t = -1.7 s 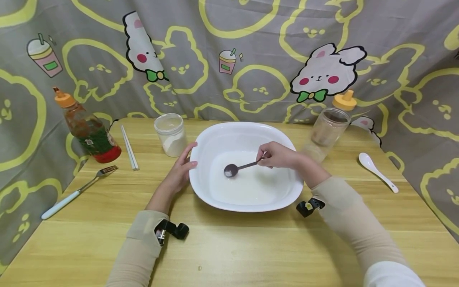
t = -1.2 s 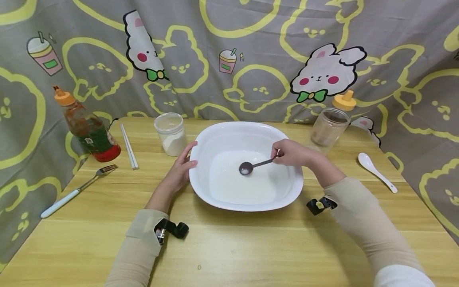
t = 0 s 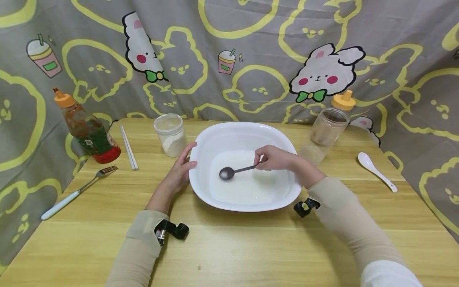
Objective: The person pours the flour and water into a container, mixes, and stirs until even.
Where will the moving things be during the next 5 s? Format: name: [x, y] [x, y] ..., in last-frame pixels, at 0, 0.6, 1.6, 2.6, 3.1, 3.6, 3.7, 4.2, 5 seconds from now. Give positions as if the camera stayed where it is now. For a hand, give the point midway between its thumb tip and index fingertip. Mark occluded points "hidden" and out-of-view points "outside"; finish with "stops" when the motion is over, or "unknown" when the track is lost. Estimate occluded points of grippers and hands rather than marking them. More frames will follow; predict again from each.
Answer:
dark brown long-handled spoon: [242, 169] [275, 167] [236, 180] [250, 162] [239, 185] [278, 183] [280, 178] [267, 153] [242, 184]
right hand: [259, 168] [290, 161] [253, 178] [265, 163] [256, 183] [296, 174] [298, 170] [280, 152] [259, 180]

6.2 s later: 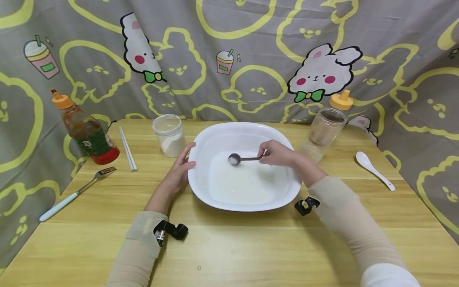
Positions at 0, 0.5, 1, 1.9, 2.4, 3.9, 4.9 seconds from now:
dark brown long-handled spoon: [249, 159] [259, 178] [269, 161] [261, 181] [273, 161] [247, 155] [267, 187]
right hand: [261, 161] [277, 173] [283, 159] [279, 176] [288, 158] [258, 158] [284, 178]

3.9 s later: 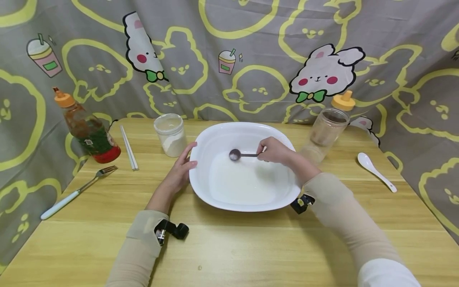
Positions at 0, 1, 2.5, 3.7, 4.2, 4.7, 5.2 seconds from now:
dark brown long-handled spoon: [248, 155] [269, 188] [246, 189] [241, 163] [241, 181] [255, 167] [253, 185]
right hand: [260, 158] [286, 178] [262, 185] [252, 167] [258, 180] [269, 169] [271, 180]

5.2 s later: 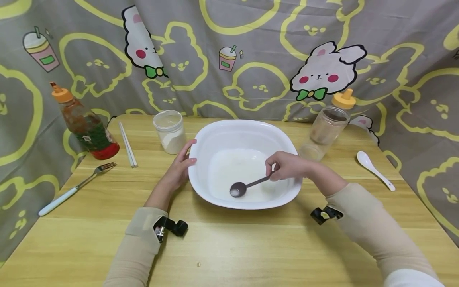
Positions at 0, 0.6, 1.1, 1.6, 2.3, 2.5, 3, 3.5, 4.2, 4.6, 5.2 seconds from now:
dark brown long-handled spoon: [253, 183] [249, 184] [280, 172] [245, 160] [276, 182] [280, 167] [250, 157] [256, 186] [267, 154] [237, 169] [278, 184]
right hand: [271, 178] [268, 180] [296, 167] [259, 163] [292, 172] [296, 161] [264, 160] [274, 179] [280, 155] [253, 170] [295, 175]

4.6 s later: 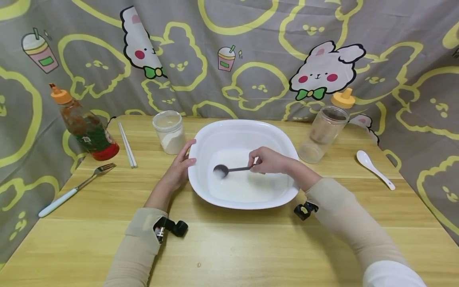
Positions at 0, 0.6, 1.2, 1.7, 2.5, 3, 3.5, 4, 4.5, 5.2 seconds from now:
dark brown long-handled spoon: [237, 169] [277, 184] [280, 163] [259, 149] [269, 157] [247, 151] [256, 174] [262, 151] [236, 158] [271, 183]
right hand: [252, 170] [294, 175] [296, 156] [271, 151] [282, 156] [259, 154] [274, 168] [277, 151] [249, 160] [289, 173]

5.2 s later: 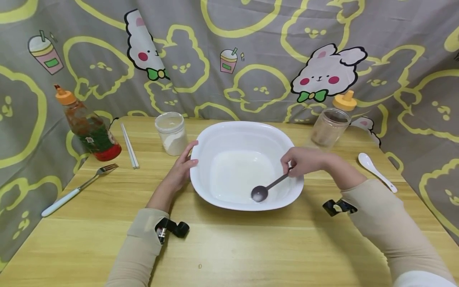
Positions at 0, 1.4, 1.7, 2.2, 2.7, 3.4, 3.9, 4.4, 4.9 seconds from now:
dark brown long-handled spoon: [273, 184] [240, 186] [267, 185] [273, 157] [254, 170] [251, 177] [271, 167] [267, 183] [259, 161]
right hand: [291, 175] [256, 181] [284, 176] [288, 154] [271, 167] [270, 173] [287, 163] [285, 174] [275, 161]

